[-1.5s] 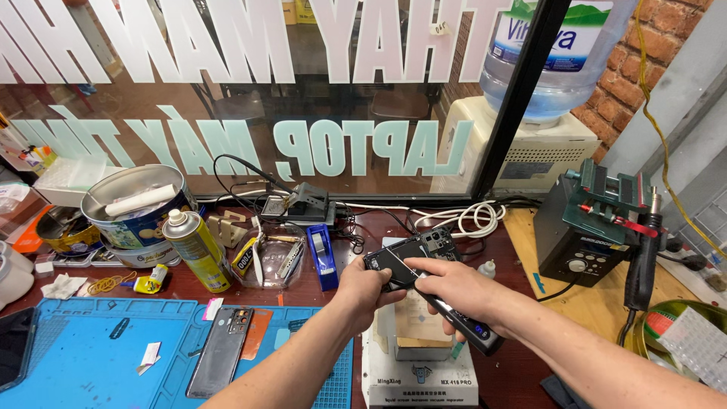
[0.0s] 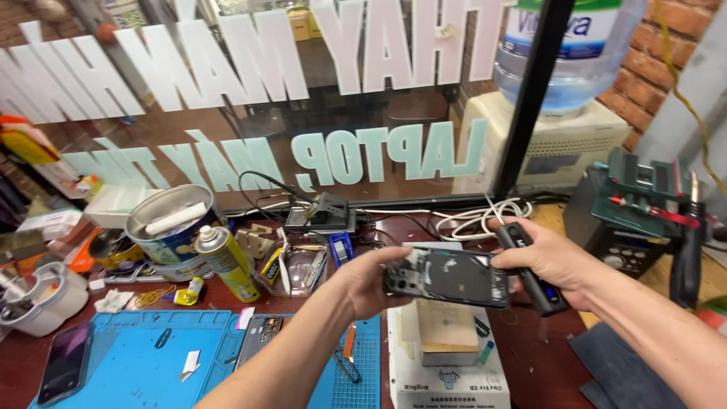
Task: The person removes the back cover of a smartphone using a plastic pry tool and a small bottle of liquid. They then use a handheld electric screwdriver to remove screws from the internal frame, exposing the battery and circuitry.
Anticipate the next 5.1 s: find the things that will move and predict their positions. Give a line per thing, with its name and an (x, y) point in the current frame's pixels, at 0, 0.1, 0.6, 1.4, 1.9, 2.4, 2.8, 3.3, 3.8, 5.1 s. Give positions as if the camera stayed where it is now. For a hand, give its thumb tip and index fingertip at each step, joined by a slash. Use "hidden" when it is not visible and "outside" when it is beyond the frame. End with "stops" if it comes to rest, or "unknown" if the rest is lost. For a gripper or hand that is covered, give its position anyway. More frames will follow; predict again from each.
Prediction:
black smartphone with back cover removed: (448, 277) (449, 283) (434, 285) (434, 273) (426, 275) stops
black handheld electric screwdriver: (530, 268) (525, 266) (499, 272) (497, 254) (507, 317) (524, 318) (529, 314) (530, 310) (516, 318) (489, 330)
left hand: (409, 246)/(414, 257) (417, 264)/(421, 267) (419, 279)/(413, 269) (417, 279)/(409, 268) stops
right hand: (490, 257)/(484, 224) (489, 258)/(490, 227) (468, 262)/(474, 230) (468, 240)/(477, 207) (470, 273)/(471, 259) (482, 273)/(476, 255) (485, 273)/(471, 252) (481, 270)/(469, 251) (469, 278)/(455, 259) (442, 290)/(428, 267)

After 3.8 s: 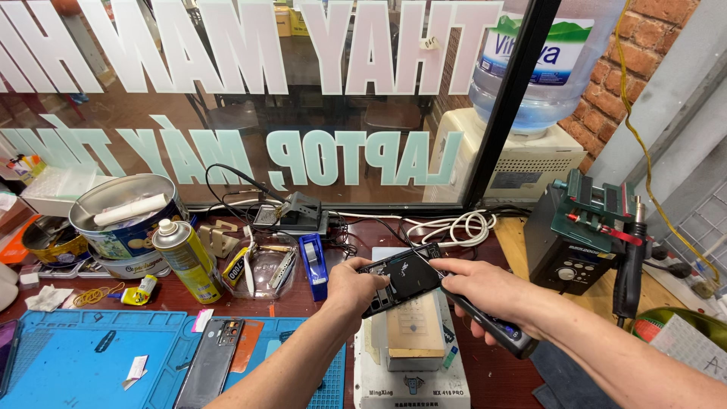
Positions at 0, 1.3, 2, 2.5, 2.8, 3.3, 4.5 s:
black handheld electric screwdriver: (488, 319) (463, 330) (456, 336) (452, 330) (448, 327) (457, 331) (454, 337)
right hand: (445, 280)/(432, 261) (419, 292)/(405, 269) (419, 297)/(401, 272) (416, 295)/(399, 271) (412, 293)/(395, 270) (417, 293)/(400, 272) (407, 297)/(394, 276)

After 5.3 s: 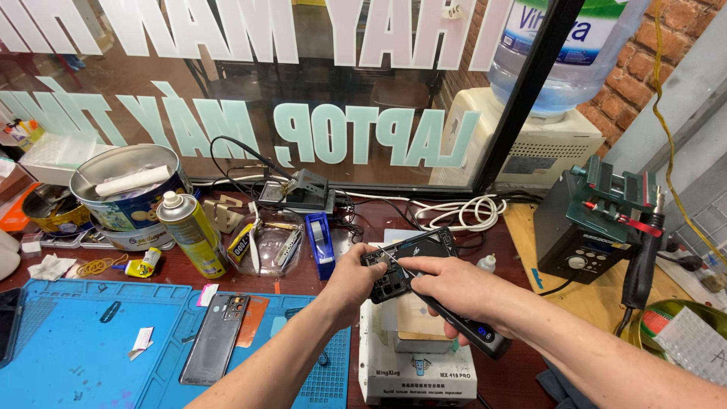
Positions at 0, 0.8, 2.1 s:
black handheld electric screwdriver: (462, 320) (449, 331) (451, 305)
left hand: (386, 264)/(384, 256) (386, 266)/(384, 261) (358, 230)/(360, 238)
right hand: (415, 283)/(400, 262) (403, 295)/(383, 269) (423, 264)/(402, 254)

